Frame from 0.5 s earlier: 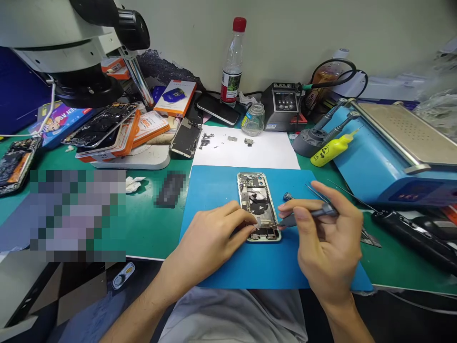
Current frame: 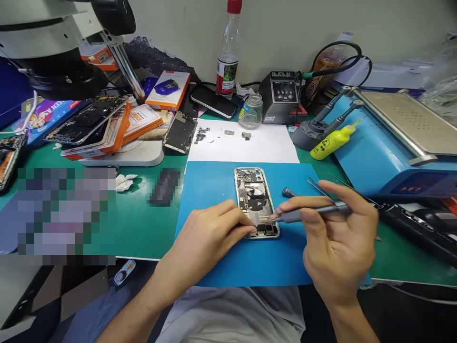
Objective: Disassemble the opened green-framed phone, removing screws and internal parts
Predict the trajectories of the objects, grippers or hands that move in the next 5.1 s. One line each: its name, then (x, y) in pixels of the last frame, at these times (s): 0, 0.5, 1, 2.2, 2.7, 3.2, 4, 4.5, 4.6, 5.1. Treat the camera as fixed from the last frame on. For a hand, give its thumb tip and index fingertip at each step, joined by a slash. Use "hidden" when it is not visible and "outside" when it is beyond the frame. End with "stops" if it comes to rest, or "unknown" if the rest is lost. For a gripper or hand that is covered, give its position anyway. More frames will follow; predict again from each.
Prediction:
gray precision screwdriver: (308, 213) (300, 220) (300, 219) (291, 230) (298, 220) (310, 214) (309, 213) (302, 215) (303, 214) (305, 217)
left hand: (251, 225)/(250, 229) (242, 207)/(240, 226) (241, 205)/(225, 233) (248, 220)/(251, 224) (252, 227)/(256, 230) (249, 218)/(250, 226) stops
right hand: (297, 206)/(319, 179) (279, 215)/(296, 189) (280, 215)/(297, 189) (293, 231)/(293, 202) (284, 217)/(310, 186) (292, 210)/(316, 185) (294, 209)/(316, 185) (281, 214)/(308, 188) (295, 215)/(306, 181) (306, 221)/(319, 188)

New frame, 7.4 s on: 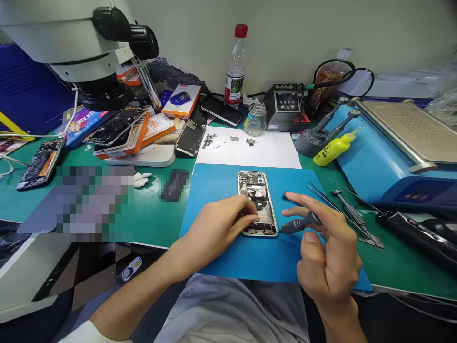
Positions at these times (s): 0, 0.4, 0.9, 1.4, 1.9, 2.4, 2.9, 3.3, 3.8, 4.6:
gray precision screwdriver: (300, 224) (309, 216) (336, 215) (338, 218) (339, 217) (344, 220) (340, 219) (328, 213) (295, 213) (268, 211)
small black phone speaker module: (264, 227) (266, 228) (267, 228) (252, 204) (238, 183) (226, 164) (207, 154) stops
left hand: (256, 216)/(254, 218) (261, 225)/(261, 228) (267, 222)/(264, 223) (267, 228)/(266, 228) (265, 228)/(265, 223) (222, 165)/(223, 167) (207, 146)/(204, 148) (227, 187)/(229, 188) (244, 217)/(241, 219) (240, 217)/(240, 219)
right hand: (298, 226)/(307, 196) (298, 214)/(319, 187) (343, 205)/(358, 190) (350, 208)/(354, 190) (346, 205)/(355, 187) (360, 210)/(359, 189) (354, 207)/(356, 188) (328, 201)/(350, 183) (275, 208)/(299, 187) (253, 214)/(266, 190)

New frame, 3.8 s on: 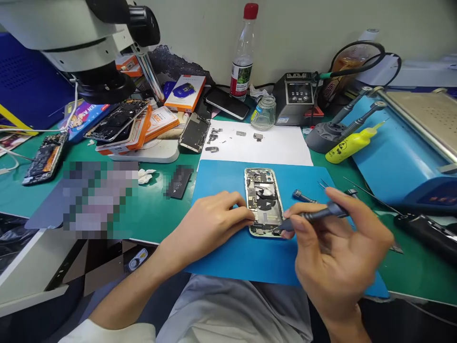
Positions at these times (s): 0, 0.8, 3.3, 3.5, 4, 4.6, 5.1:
gray precision screwdriver: (311, 217) (280, 214) (340, 190) (284, 190) (271, 193) (267, 195) (264, 196)
left hand: (253, 218)/(249, 220) (248, 218)/(248, 219) (232, 202)/(241, 205) (232, 204)/(242, 206) stops
right hand: (289, 210)/(317, 189) (263, 215)/(280, 192) (310, 193)/(326, 167) (272, 190)/(297, 156) (260, 195)/(268, 172) (257, 200)/(261, 179) (266, 207)/(260, 173)

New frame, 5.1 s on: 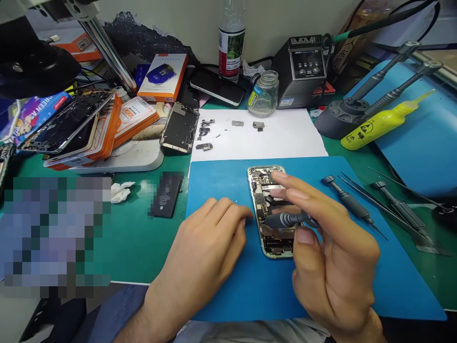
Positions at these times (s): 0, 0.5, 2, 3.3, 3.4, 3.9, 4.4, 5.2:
gray precision screwdriver: (289, 220) (305, 211) (383, 217) (330, 200) stops
dark precision screwdriver with ringed grip: (403, 209) (403, 209) hidden (298, 244) (301, 246) (303, 244) (305, 241) (311, 241)
left hand: (241, 219)/(251, 223) (256, 230)/(254, 228) (249, 225)/(248, 231) stops
right hand: (287, 228)/(281, 188) (285, 213)/(310, 170) (377, 220)/outside (285, 240)/(304, 227) (285, 244)/(306, 226) (281, 235)/(305, 222) (289, 242)/(304, 217) (291, 243)/(321, 212)

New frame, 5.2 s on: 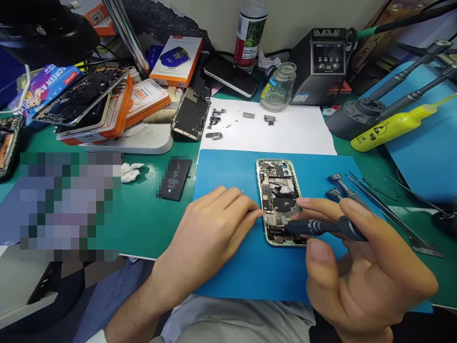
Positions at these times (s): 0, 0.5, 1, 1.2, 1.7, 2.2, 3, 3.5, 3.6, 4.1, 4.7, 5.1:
dark precision screwdriver with ringed grip: (321, 228) (324, 225) (340, 224) (330, 220) (331, 221) (324, 216) (327, 223) (317, 229) (320, 225) (397, 225) (304, 226) (304, 229)
left hand: (259, 211)/(252, 218) (261, 213)/(256, 218) (271, 225)/(274, 229) (265, 218)/(270, 224) (267, 221)/(273, 222) (267, 219)/(270, 221) (267, 217)/(270, 221) (267, 217)/(268, 221) (267, 219)/(269, 222) (270, 220)/(269, 223) (269, 220)/(266, 223) (270, 219)/(264, 225)
right hand: (297, 232)/(338, 199) (298, 229)/(342, 192) (312, 225)/(368, 184) (306, 223)/(345, 185) (307, 225)/(345, 187) (307, 221)/(335, 186) (298, 224)/(338, 191) (300, 235)/(340, 205) (299, 232)/(336, 195) (368, 215)/(422, 179) (284, 213)/(274, 218) (287, 214)/(274, 217)

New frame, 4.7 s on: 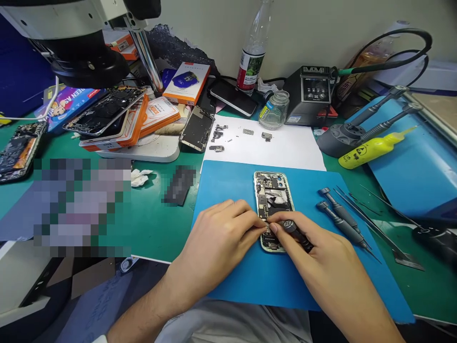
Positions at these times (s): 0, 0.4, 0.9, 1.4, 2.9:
dark precision screwdriver with ringed grip: (294, 233) (294, 236) (294, 230) (292, 251) (396, 216)
left hand: (264, 227)/(261, 230) (264, 226)/(259, 232) (263, 226)/(258, 231) (251, 211)/(255, 217) (265, 231)/(263, 239)
right hand: (276, 221)/(268, 226) (279, 222)/(268, 225) (276, 219)/(273, 220) (277, 236)/(268, 223) (411, 225)/(406, 217)

